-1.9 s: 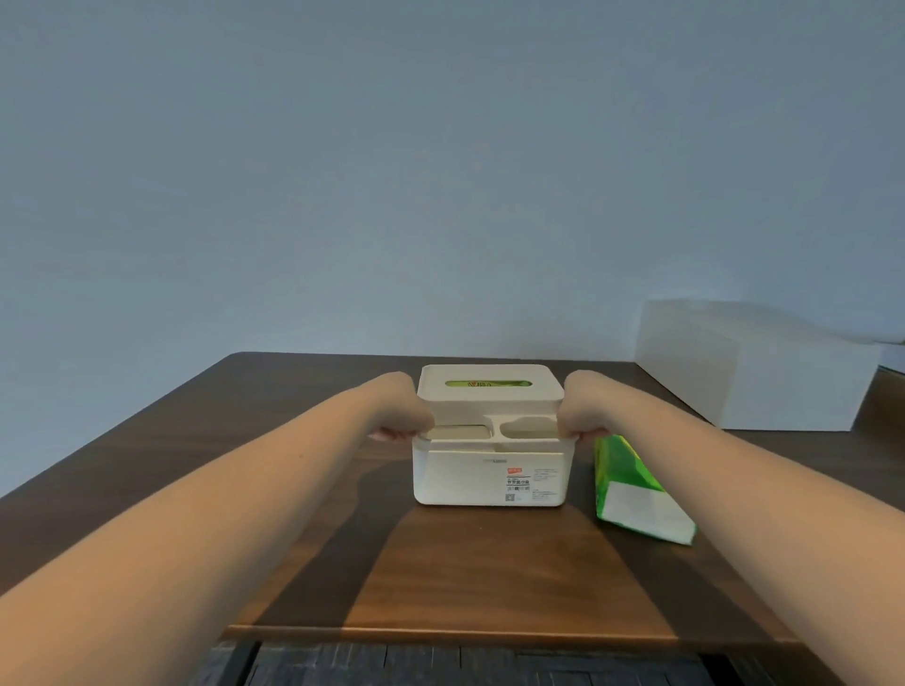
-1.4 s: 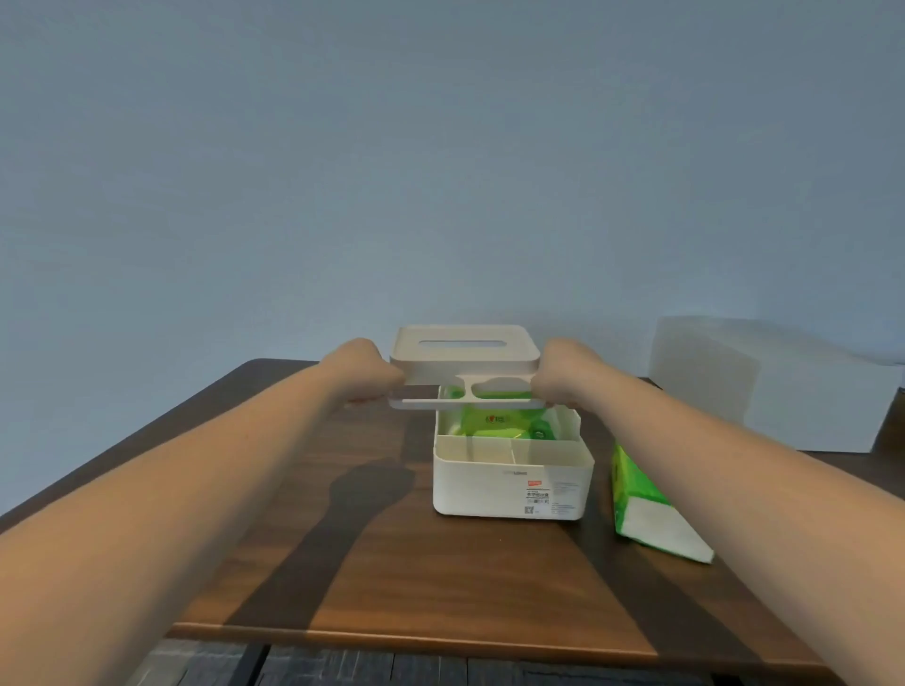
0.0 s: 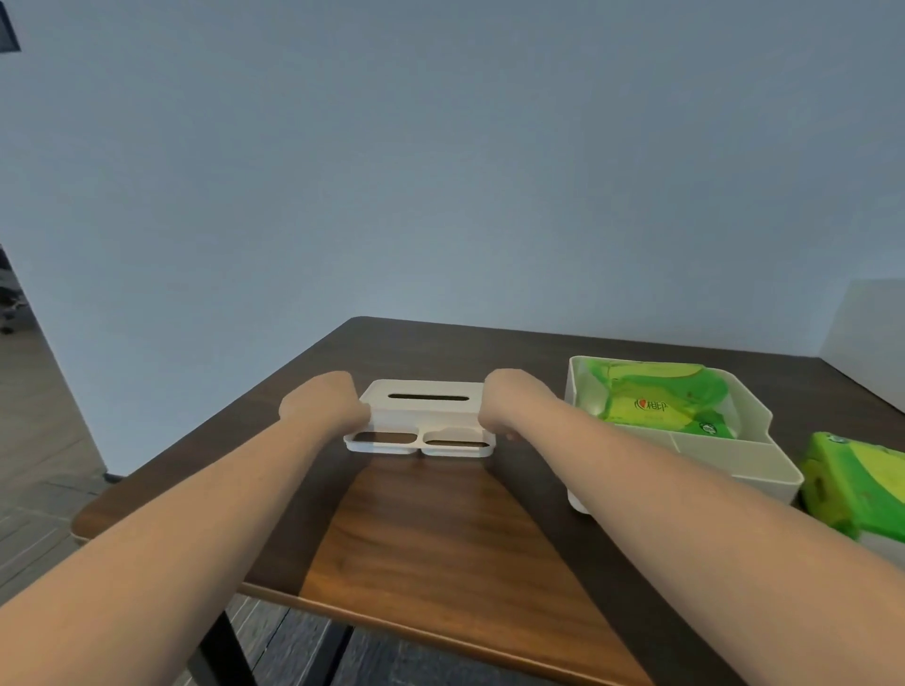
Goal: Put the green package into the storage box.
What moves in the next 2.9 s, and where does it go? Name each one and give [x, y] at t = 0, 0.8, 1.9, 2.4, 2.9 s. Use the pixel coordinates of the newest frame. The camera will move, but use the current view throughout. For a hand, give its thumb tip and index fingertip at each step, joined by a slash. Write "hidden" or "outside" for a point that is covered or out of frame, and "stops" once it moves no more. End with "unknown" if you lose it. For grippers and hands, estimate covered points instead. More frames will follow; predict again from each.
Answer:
crumpled green tissue package: [658, 399] [659, 396] [561, 330] [516, 342] [515, 364]
full green tissue package: [861, 491] [869, 524] [749, 334] [666, 390] [681, 406]
left hand: [349, 406]/[348, 412] [629, 393]/[610, 358] [509, 312]/[512, 314] [474, 337]/[483, 347] [477, 358]/[482, 349]
right hand: [507, 419]/[507, 424] [807, 422]/[803, 397] [721, 335]/[733, 249] [652, 407]/[590, 339] [617, 389]/[591, 354]

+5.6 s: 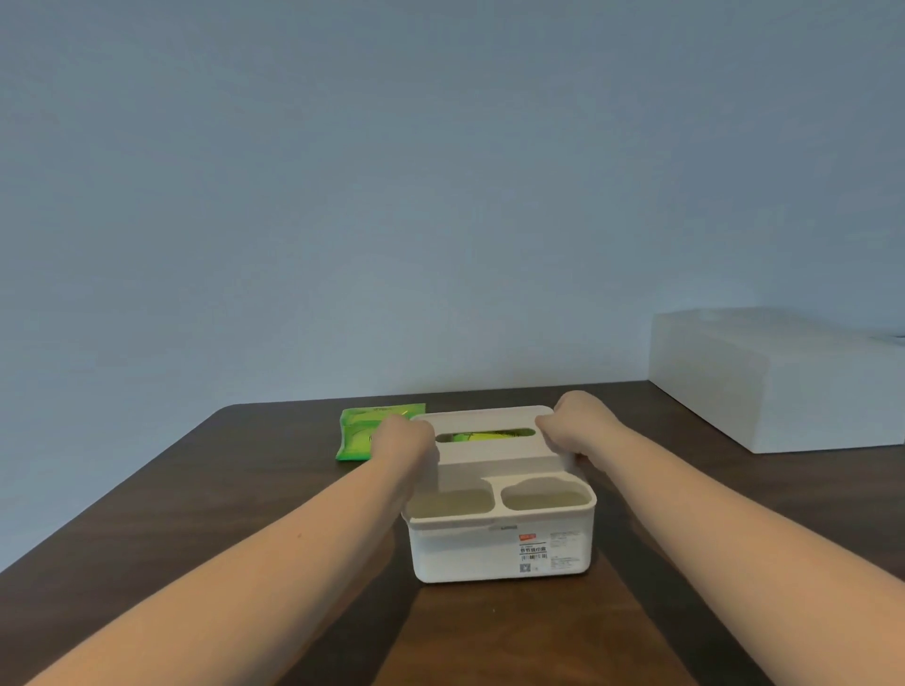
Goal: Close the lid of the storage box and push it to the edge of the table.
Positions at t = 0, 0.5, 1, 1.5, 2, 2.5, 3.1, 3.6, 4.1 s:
white slotted box lid: [492, 455] [495, 459] [494, 462] [492, 458] [493, 465] [495, 466] [573, 420] [622, 364] [632, 357]
white storage box: [501, 530] [501, 530] [501, 530] [501, 530] [501, 530] [500, 532] [572, 480] [625, 413] [637, 401]
full green tissue package: [486, 437] [486, 437] [486, 437] [486, 437] [486, 437] [491, 441] [560, 405] [612, 357] [624, 351]
right hand: [548, 423]/[552, 437] [548, 424]/[549, 434] [568, 446]/[548, 420] [549, 425]/[552, 452] [576, 471]/[555, 460] [586, 499]/[580, 518] [663, 458]/[652, 464] [685, 390]/[682, 391] [698, 380]/[694, 378]

